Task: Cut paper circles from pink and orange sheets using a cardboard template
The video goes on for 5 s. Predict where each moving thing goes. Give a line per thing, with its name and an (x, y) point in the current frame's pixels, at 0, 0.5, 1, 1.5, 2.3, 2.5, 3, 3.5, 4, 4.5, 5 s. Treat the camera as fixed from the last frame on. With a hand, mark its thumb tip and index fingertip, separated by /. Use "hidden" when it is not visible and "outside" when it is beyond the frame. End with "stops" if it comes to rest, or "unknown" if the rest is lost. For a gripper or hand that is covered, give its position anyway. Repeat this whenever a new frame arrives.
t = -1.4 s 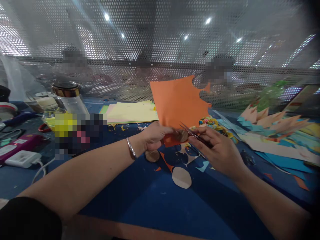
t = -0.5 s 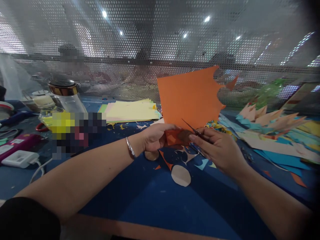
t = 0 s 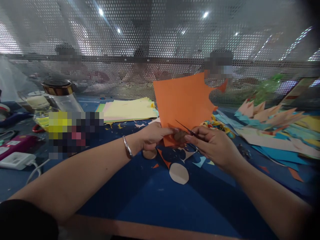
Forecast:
large orange paper sheet: (183, 105) (177, 105) (174, 106) (177, 110) (180, 106) (179, 106) (183, 100) (180, 104) (187, 96) (170, 87) (178, 87)
small scissors: (191, 133) (193, 129) (190, 134) (186, 136) (188, 136) (190, 134) (191, 130) (195, 129) (196, 128) (195, 127) (193, 128)
small round cardboard template: (179, 136) (181, 137) (176, 136) (176, 138) (178, 137) (179, 137) (182, 136) (184, 135) (183, 132) (174, 123) (182, 129)
left hand: (185, 130)/(184, 131) (184, 132)/(183, 129) (183, 133)/(183, 129) (179, 133)/(179, 132) (181, 140)/(181, 134) (180, 137)/(180, 133) (183, 136)/(182, 130) (189, 137)/(186, 131) (189, 135)/(185, 129) (178, 124)/(174, 121) (188, 129)/(183, 124)
right hand: (182, 135)/(191, 143) (184, 134)/(190, 133) (180, 141)/(185, 133) (179, 144)/(182, 135) (181, 143)/(181, 134) (183, 139)/(185, 133) (184, 135)/(187, 137) (187, 134)/(189, 137) (188, 132)/(189, 136) (194, 126)/(198, 140) (194, 127)/(197, 141)

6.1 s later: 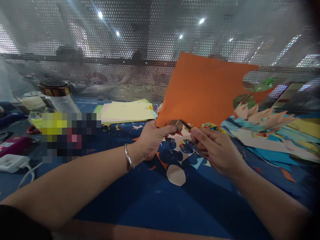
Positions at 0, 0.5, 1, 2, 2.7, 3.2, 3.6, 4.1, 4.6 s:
large orange paper sheet: (203, 90) (208, 91) (216, 96) (222, 106) (231, 114) (238, 129) (219, 132) (217, 134) (213, 133)
left hand: (179, 128)/(173, 128) (178, 129)/(174, 128) (181, 128)/(172, 117) (181, 128)/(171, 115) (178, 131)/(171, 118) (177, 133)/(170, 115) (177, 131)/(171, 114) (177, 135)/(172, 115) (178, 136)/(174, 118)
right hand: (191, 129)/(198, 144) (191, 128)/(197, 144) (191, 128)/(196, 144) (191, 130)/(198, 145) (190, 131)/(200, 146) (189, 133)/(192, 145) (186, 132)/(183, 137) (185, 133)/(177, 129) (184, 135)/(186, 143)

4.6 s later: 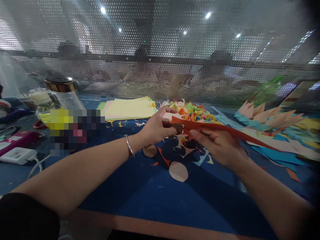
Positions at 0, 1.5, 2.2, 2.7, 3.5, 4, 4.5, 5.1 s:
large orange paper sheet: (218, 129) (188, 123) stops
small round cardboard template: (177, 129) (169, 120) (178, 126) (175, 124) (174, 122) (179, 126) stops
curved orange paper offcut: hidden (170, 109) (173, 112) (175, 114) (174, 109) (178, 110) (181, 111) (176, 116)
left hand: (181, 133)/(177, 115) (174, 118)/(170, 120) (185, 126)/(178, 128) (181, 124)/(174, 126) (180, 122)/(179, 123) (186, 126)/(183, 127) (189, 128)/(184, 129) (189, 129)/(182, 128)
right hand: (187, 132)/(189, 140) (193, 127)/(193, 138) (193, 128)/(199, 142) (194, 127)/(198, 143) (196, 127)/(200, 142) (196, 127)/(200, 143) (195, 128)/(204, 144) (194, 128)/(204, 144)

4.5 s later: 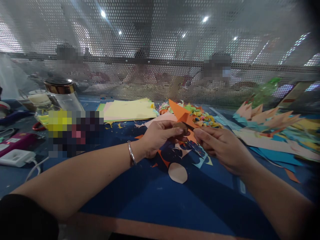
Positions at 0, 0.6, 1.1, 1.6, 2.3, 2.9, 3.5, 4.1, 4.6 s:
small scissors: (193, 129) (192, 129) (192, 129) (193, 129) (193, 129) (192, 130) (196, 131) (199, 125) (194, 130)
small round cardboard template: (180, 129) (180, 129) (178, 128) (177, 128) (177, 127) (176, 129) (184, 140) (185, 138) (182, 131)
curved orange paper offcut: (180, 113) (176, 118) (171, 119) (169, 119) (168, 119) (166, 119) (141, 137) stops
left hand: (188, 129)/(184, 130) (188, 130)/(181, 129) (185, 130)/(181, 132) (185, 130)/(181, 133) (182, 130)/(182, 133) (183, 132)/(182, 133) (187, 148)/(188, 147) (201, 142)/(188, 149) (188, 132)/(187, 136)
right hand: (194, 129)/(203, 145) (194, 129)/(203, 145) (194, 130)/(204, 145) (194, 129)/(204, 145) (194, 130)/(204, 146) (193, 131)/(204, 146) (189, 134)/(193, 143) (202, 125)/(196, 137) (193, 131)/(199, 144)

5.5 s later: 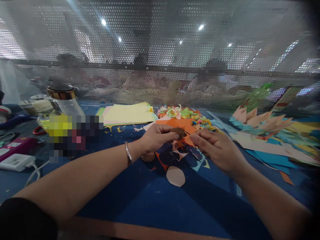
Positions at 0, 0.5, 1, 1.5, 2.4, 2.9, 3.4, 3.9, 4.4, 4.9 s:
large orange paper sheet: (178, 127) (178, 127) (178, 127) (178, 127) (178, 127) (178, 127) (178, 127) (178, 127) (178, 127) (175, 138)
small round cardboard template: (178, 134) (178, 135) (177, 136) (177, 136) (176, 134) (178, 136) (185, 141) (185, 143) (180, 144) (164, 162)
left hand: (183, 136)/(186, 136) (183, 137)/(186, 137) (180, 139)/(184, 141) (181, 139)/(184, 141) (182, 132)/(177, 135) (183, 134)/(177, 130) (189, 144)/(182, 134) (191, 149)/(177, 137) (181, 154)/(178, 143) (157, 137)/(158, 133)
right hand: (189, 135)/(199, 149) (191, 134)/(200, 149) (189, 136)/(200, 151) (190, 136)/(201, 152) (191, 133)/(195, 143) (191, 132)/(193, 141) (188, 134)/(190, 143) (185, 137)/(191, 145) (182, 138)/(191, 147) (184, 136)/(197, 145)

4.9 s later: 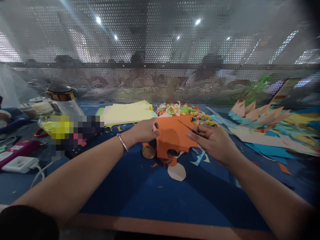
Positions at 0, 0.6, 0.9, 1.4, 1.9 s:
large orange paper sheet: (174, 134) (174, 134) (175, 137) (142, 101) (137, 109)
small scissors: (193, 131) (187, 135) (186, 135) (187, 139) (189, 144)
left hand: (157, 135)/(158, 130) (163, 140)/(157, 122) (160, 135)/(159, 122) (136, 112)/(130, 108) (147, 119)/(144, 114)
right hand: (184, 132)/(196, 141) (180, 139)/(189, 145) (181, 139)/(190, 144) (184, 144)/(194, 148) (187, 147)/(194, 150)

